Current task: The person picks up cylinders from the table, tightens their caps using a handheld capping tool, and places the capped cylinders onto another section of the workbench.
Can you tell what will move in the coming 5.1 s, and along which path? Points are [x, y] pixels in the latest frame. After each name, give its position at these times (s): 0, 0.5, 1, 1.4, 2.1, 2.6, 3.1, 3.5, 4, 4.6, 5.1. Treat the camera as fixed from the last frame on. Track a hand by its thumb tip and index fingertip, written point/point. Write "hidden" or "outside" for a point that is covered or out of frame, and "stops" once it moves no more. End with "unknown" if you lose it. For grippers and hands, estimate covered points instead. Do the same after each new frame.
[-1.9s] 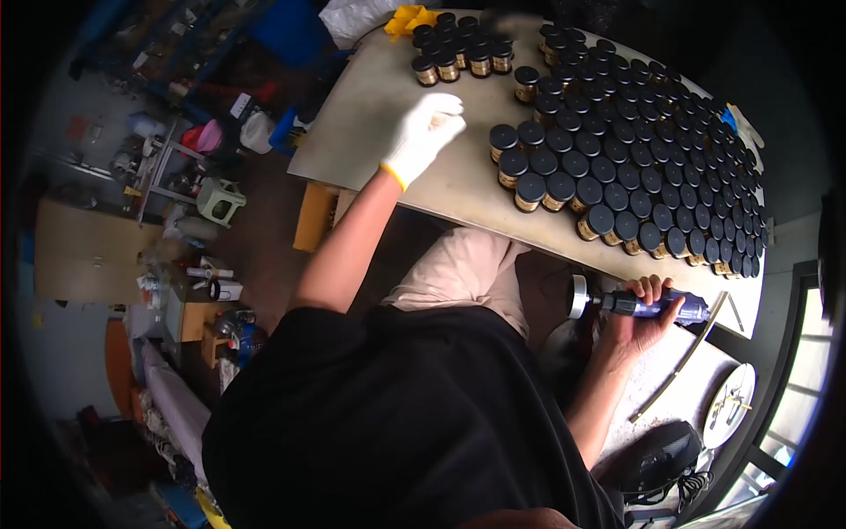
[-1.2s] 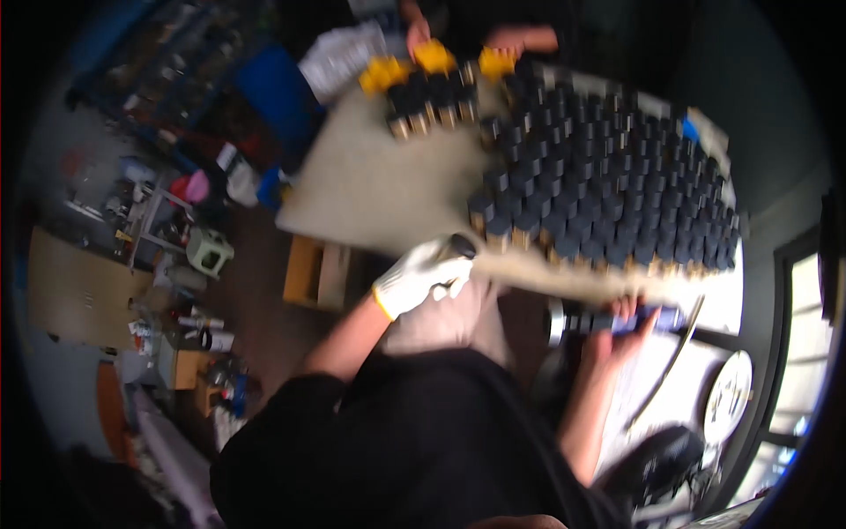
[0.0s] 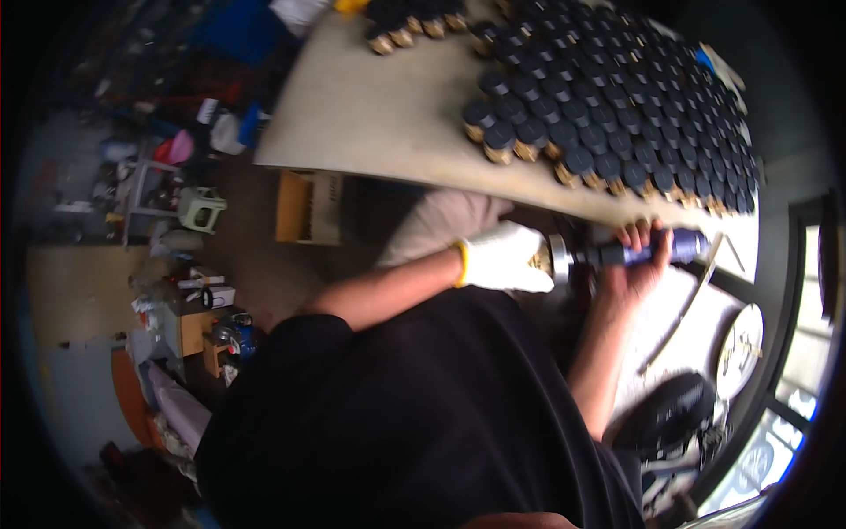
gold cylinder with black cap: [543, 259] [533, 239] [539, 245] [411, 95] [404, 46] stops
gold cylinder with black cap: [485, 38] [485, 38] [485, 38] [485, 38] [423, 82] [537, 254] [536, 255] [532, 240] [538, 240] [518, 230] [380, 52]
left hand: [546, 282]/[536, 269] [539, 258]/[543, 232] [543, 264]/[543, 236] [424, 103]/[411, 82] [430, 66]/[439, 70] [537, 274]/[528, 257] [538, 283]/[525, 262] [537, 255]/[540, 231] [541, 255]/[540, 229] [520, 244]/[521, 216] [395, 67]/[371, 48]

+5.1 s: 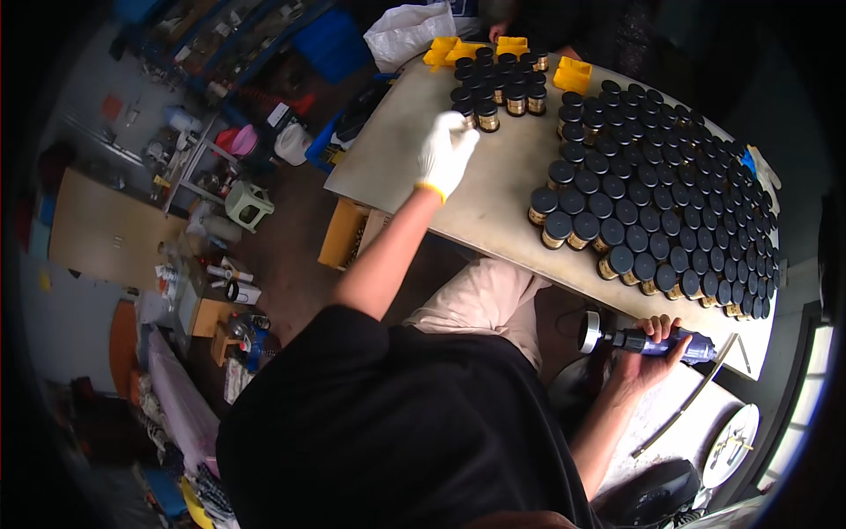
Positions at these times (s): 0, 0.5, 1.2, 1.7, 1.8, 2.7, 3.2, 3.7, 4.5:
gold cylinder with black cap: [542, 205] [543, 203] [558, 325] [570, 334] [571, 335] [574, 326] [513, 173] hidden hidden
left hand: [479, 140]/[461, 116] [540, 220]/[542, 194] [563, 348]/[568, 333] [571, 353]/[560, 331] [566, 353]/[560, 333] [577, 346]/[582, 323] [521, 184]/[517, 163] [596, 97]/[580, 99] [555, 168]/[549, 166]

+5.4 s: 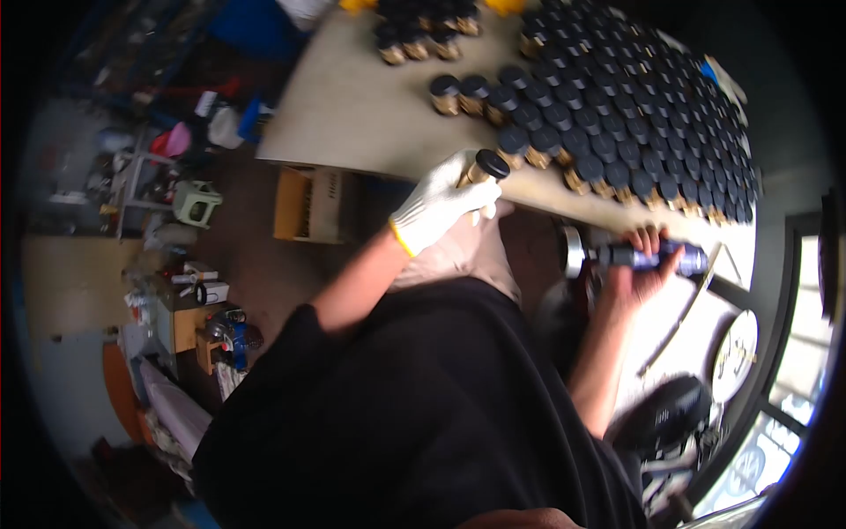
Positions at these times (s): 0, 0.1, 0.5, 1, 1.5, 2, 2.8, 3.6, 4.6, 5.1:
gold cylinder with black cap: [484, 172] [524, 230] [552, 256] [549, 262] [537, 246] [549, 249] [406, 59] stops
gold cylinder with black cap: [444, 94] [444, 94] [444, 94] [444, 94] [444, 94] [444, 94] [444, 94] [549, 259] [535, 244] [548, 250]
left hand: [498, 192]/[496, 179] [540, 253]/[537, 235] [552, 274]/[541, 253] [554, 281]/[540, 261] [548, 265]/[549, 240] [558, 268]/[556, 238] [439, 93]/[409, 68] [550, 279]/[538, 260] [544, 262]/[546, 235] [554, 262]/[552, 236]

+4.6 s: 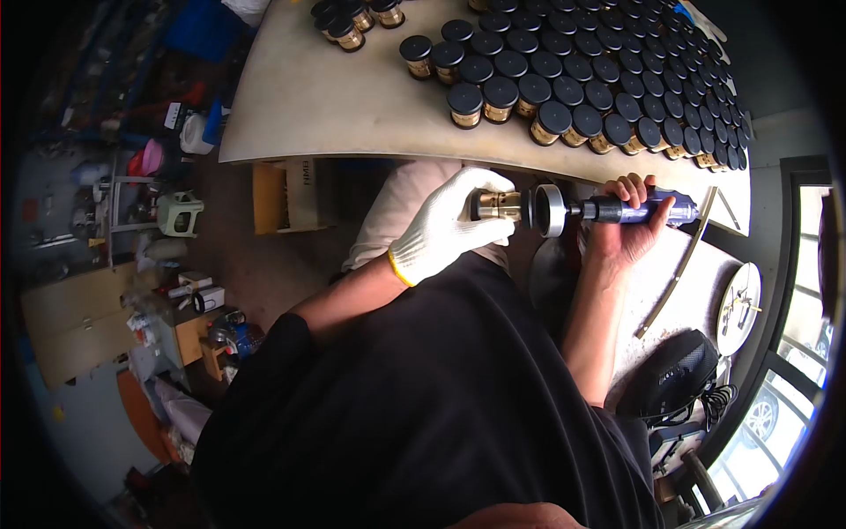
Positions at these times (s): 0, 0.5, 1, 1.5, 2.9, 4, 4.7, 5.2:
gold cylinder with black cap: [502, 206] [518, 212] [399, 112] [372, 23] stops
gold cylinder with black cap: [416, 57] [416, 57] [416, 57] [409, 51] [512, 210] [311, 43] stops
gold cylinder with black cap: [447, 61] [447, 61] [447, 61] [447, 61] [447, 61] [447, 61] [476, 151] [515, 228]
left hand: [510, 227]/[509, 197] [523, 225]/[517, 197] [406, 116]/[396, 87] [430, 60]/[410, 53] [518, 227]/[519, 196] [307, 49]/[286, 42] [488, 176]/[480, 154] [514, 266]/[506, 249]
right hand: [675, 202]/[654, 182] [667, 199]/[649, 191] [664, 193]/[645, 176] [667, 197]/[648, 176] [670, 200]/[651, 187] [663, 193]/[645, 181] [669, 198]/[651, 186] [659, 191]/[640, 183]

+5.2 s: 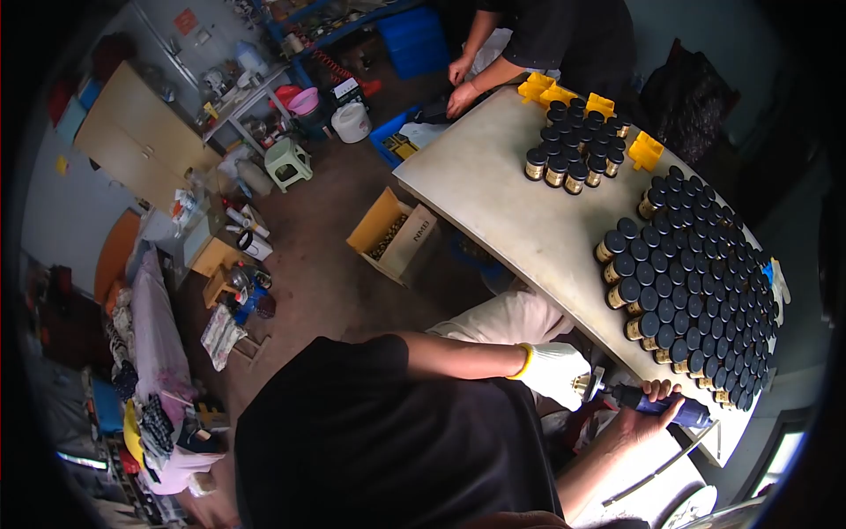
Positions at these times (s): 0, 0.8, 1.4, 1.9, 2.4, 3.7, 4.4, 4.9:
purple handheld capping tool: [648, 402] [646, 403] [648, 403] [653, 409] [649, 404] [667, 486] [674, 484] [651, 496]
gold cylinder with black cap: [583, 382] [581, 380] [580, 385] [584, 353] [594, 370] hidden [552, 183] [552, 183]
left hand: [576, 405]/[574, 392] [576, 407]/[568, 403] [571, 411]/[572, 405] [589, 382]/[594, 366] [596, 384]/[595, 378] [584, 215]/[588, 206] [528, 108]/[532, 110] [535, 41]/[540, 47]
right hand: [683, 399]/[675, 390] [683, 399]/[676, 388] [680, 396]/[673, 389] [688, 409]/[683, 396] [685, 406]/[675, 402] [654, 491]/[680, 490] [666, 482]/[682, 492] [683, 511]/[695, 521]

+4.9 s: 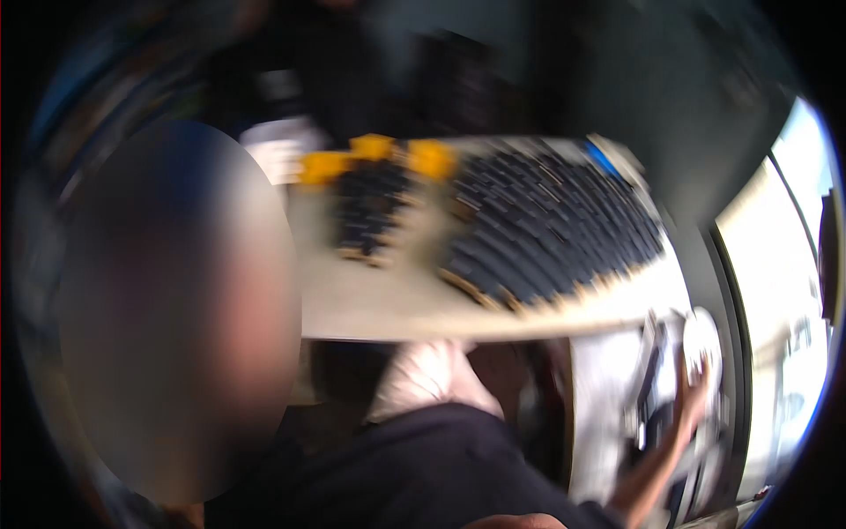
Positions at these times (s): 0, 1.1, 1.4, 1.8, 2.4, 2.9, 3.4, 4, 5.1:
black handheld device: hidden hidden hidden hidden [306, 216] [278, 244] [267, 251] [242, 117] [240, 18]
left hand: [279, 157]/[286, 158] [327, 181]/[334, 174] [316, 205]/[322, 198] [421, 264]/[420, 259] [306, 223]/[320, 209] [269, 245]/[290, 233] [261, 251]/[277, 238] [255, 113]/[254, 108] [222, 25]/[236, 25]
right hand: [685, 362]/[705, 354] [702, 428]/[715, 420] [692, 387]/[703, 381] [717, 291]/[724, 280] [361, 194]/[368, 186] outside outside outside [252, 3]/[277, 5]

